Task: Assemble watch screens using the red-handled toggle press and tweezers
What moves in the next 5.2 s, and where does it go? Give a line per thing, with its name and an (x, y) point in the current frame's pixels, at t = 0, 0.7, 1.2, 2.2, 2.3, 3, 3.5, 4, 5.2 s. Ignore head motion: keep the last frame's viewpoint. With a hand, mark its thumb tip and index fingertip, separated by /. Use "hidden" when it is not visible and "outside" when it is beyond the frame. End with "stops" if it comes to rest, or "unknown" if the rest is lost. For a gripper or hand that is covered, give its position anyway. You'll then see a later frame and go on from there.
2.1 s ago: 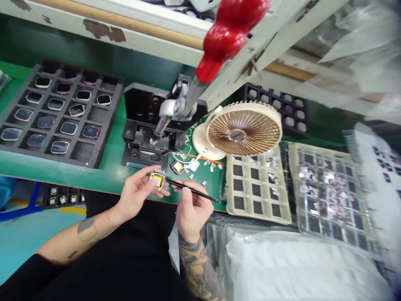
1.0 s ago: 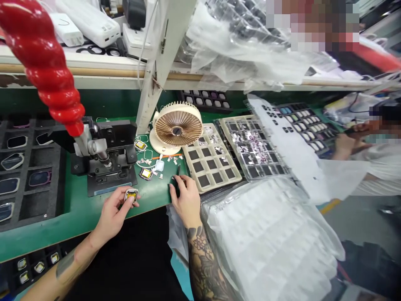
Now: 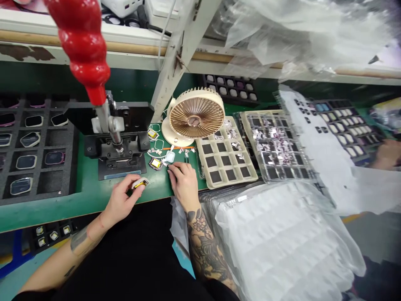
smartwatch case: (140, 184) (142, 188) (143, 189) (168, 186) (168, 185) (166, 188) (161, 189) (157, 187) (132, 183)
left hand: (142, 186)/(142, 182) (145, 191)/(145, 185) (147, 193)/(147, 186) (172, 190)/(171, 192) (174, 188)/(169, 193) (172, 191)/(166, 183) (164, 194)/(162, 186) (161, 190)/(155, 175) (131, 182)/(135, 172)
right hand: (171, 170)/(168, 167) (233, 143)/(227, 142) (212, 136)/(217, 130) (180, 187)/(174, 185) (177, 192)/(173, 182) (275, 163)/(271, 155) (324, 200)/(318, 198) (302, 208)/(314, 208) (134, 189)/(133, 182)

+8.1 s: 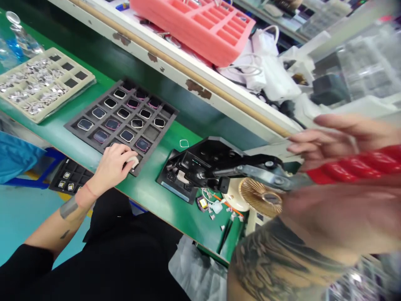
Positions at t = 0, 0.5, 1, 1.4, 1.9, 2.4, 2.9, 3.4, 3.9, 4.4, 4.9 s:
black tweezers: (225, 235) (227, 234) (229, 233) (227, 247) (229, 250) (219, 226) (221, 228) (285, 205) (245, 247) (222, 232) (225, 234)
red toggle press handle: hidden (239, 200) (249, 206) stops
smartwatch case: hidden (117, 147) (172, 184) (194, 204) (196, 210) (196, 214) (200, 211) (189, 207) (194, 216) (195, 222) (195, 222)
left hand: (135, 160)/(138, 156) (118, 149)/(120, 142) (165, 187)/(170, 172) (198, 205)/(190, 194) (196, 214)/(197, 202) (196, 218)/(199, 209) (200, 208)/(196, 201) (190, 209)/(187, 197) (193, 218)/(190, 211) (193, 223)/(193, 217) (194, 225)/(193, 217)

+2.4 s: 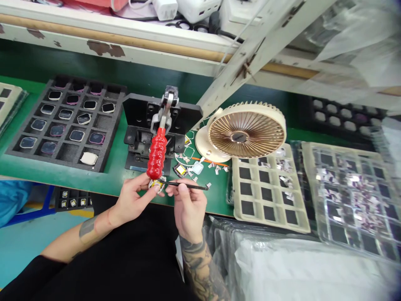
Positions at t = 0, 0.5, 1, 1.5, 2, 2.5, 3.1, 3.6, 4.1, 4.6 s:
black tweezers: (186, 186) (191, 188) (236, 138) (225, 195) (208, 189) stops
smartwatch case: (157, 184) (160, 179) (157, 180) (164, 186) (168, 191) (168, 191) (164, 190) (163, 191) (169, 190) (172, 189)
left hand: (159, 188)/(163, 178) (158, 177)/(160, 172) (158, 181)/(158, 171) (165, 188)/(165, 183) (168, 194)/(169, 187) (168, 195)/(169, 187) (165, 194)/(167, 187) (166, 197)/(165, 181) (173, 196)/(170, 180) (176, 195)/(171, 181)
right hand: (180, 186)/(175, 183) (183, 185)/(182, 181) (223, 141)/(218, 143) (218, 201)/(222, 191) (208, 198)/(206, 197) (210, 199)/(205, 196) (202, 183)/(202, 181) (283, 261)/(277, 249) (364, 265)/(387, 275) outside

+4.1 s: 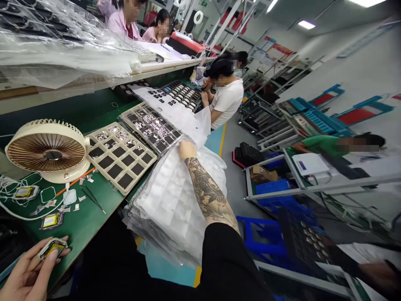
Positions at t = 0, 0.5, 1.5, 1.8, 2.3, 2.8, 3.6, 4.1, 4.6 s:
smartwatch case: (53, 248) (46, 249) outside outside outside outside (6, 271) (18, 271) outside
left hand: (58, 249)/(52, 236) (52, 250)/(46, 240) outside outside outside outside (19, 274)/(23, 252) (21, 270)/(24, 256) (14, 277)/(19, 265)
right hand: (175, 148)/(180, 145) (183, 154)/(181, 150) outside outside outside unknown

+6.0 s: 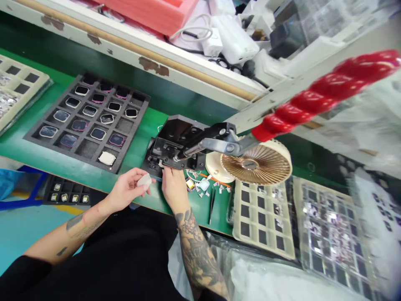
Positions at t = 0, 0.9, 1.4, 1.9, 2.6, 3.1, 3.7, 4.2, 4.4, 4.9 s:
black tweezers: (212, 205) (212, 205) hidden hidden (213, 200) (213, 215) (192, 209) (190, 198) (192, 210) (224, 217)
red toggle press handle: (323, 94) (323, 94) (297, 107) (204, 159) (205, 177) stops
smartwatch case: (162, 164) hidden hidden (121, 128) (126, 124) stops
smartwatch case: (144, 181) (183, 191) (166, 154) (166, 154) (166, 154) (166, 154) (166, 154) (166, 154) (166, 154) hidden
smartwatch case: (132, 113) (132, 113) (132, 113) (132, 113) (132, 107) (145, 170) (163, 188) (164, 190) (163, 186) (162, 182)
left hand: (150, 185)/(149, 177) (163, 182)/(173, 172) (104, 155)/(105, 146) (118, 127)/(120, 123) (137, 105)/(129, 106) (149, 174)/(146, 158) (169, 192)/(169, 181) (168, 195)/(169, 180) (168, 190)/(167, 177) (165, 184)/(163, 176)
right hand: (166, 172)/(160, 162) (183, 198)/(186, 184) (216, 179)/(251, 156) (168, 178)/(179, 178) (213, 208)/(220, 199) (209, 217)/(210, 208) (184, 204)/(186, 201) (183, 195)/(181, 194) (187, 205)/(186, 202) (226, 218)/(224, 217)

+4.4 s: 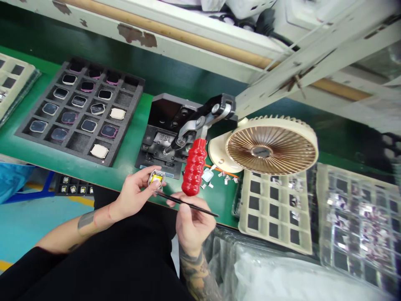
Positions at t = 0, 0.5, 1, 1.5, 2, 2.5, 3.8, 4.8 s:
black tweezers: (188, 204) (224, 212) (255, 177) (226, 200) stops
smartwatch case: (157, 178) (157, 174) (160, 182) (176, 186) (173, 189) (173, 196) (187, 203) (215, 244)
thin white adhesive liner ring: hidden (178, 199) (219, 161) hidden hidden hidden hidden hidden
left hand: (161, 183)/(163, 169) (160, 176)/(160, 167) (161, 184)/(161, 174) (179, 189)/(177, 182) (175, 193)/(174, 186) (173, 198)/(176, 193) (189, 207)/(188, 207) (223, 254)/(216, 247)
right hand: (182, 199)/(181, 195) (226, 213)/(224, 212) (251, 158)/(253, 150) (214, 202)/(222, 195) (215, 192)/(212, 183) (318, 208)/(305, 201) (294, 214)/(293, 208) (241, 291)/(275, 286)

